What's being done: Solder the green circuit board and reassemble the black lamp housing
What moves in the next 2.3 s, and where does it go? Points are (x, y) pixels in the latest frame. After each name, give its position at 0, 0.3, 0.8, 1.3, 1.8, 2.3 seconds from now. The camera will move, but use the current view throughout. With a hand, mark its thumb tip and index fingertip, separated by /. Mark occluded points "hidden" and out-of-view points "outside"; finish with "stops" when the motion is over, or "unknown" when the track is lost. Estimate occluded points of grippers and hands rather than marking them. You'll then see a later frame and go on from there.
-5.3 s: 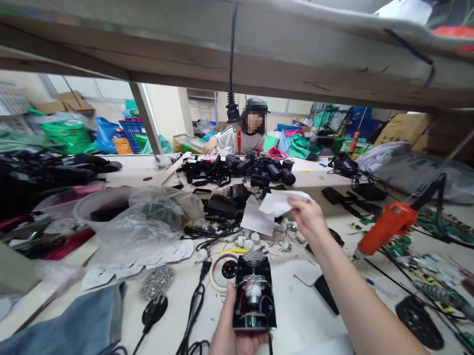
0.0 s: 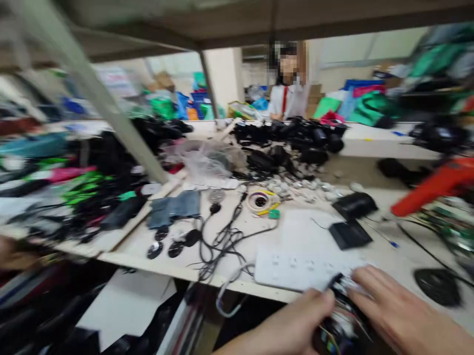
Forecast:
black lamp housing: (343, 323) (335, 334) (321, 330) (315, 325) (318, 320) (308, 314)
white tissue: hidden (340, 288) (339, 293) (329, 297) (344, 303) (398, 279)
left hand: (331, 289)/(345, 298) (327, 293)/(338, 303) (315, 312)/(313, 291) (315, 324)/(302, 287) (319, 337)/(318, 295) (303, 324)/(299, 281)
right hand: (373, 300)/(352, 305) (363, 299)/(349, 304) (365, 313)/(341, 294) (362, 327)/(334, 313) (354, 312)/(328, 295) (417, 276)/(396, 264)

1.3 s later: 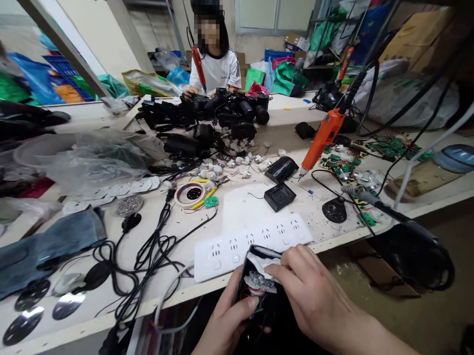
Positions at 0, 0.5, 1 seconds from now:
black lamp housing: (258, 291) (259, 287) (248, 289)
white tissue: (261, 264) (271, 265) (307, 222)
left hand: (255, 294)/(248, 262) (259, 303)/(259, 263) (239, 306)/(241, 260)
right hand: (286, 276)/(267, 276) (277, 270)/(260, 264) (317, 215)/(305, 211)

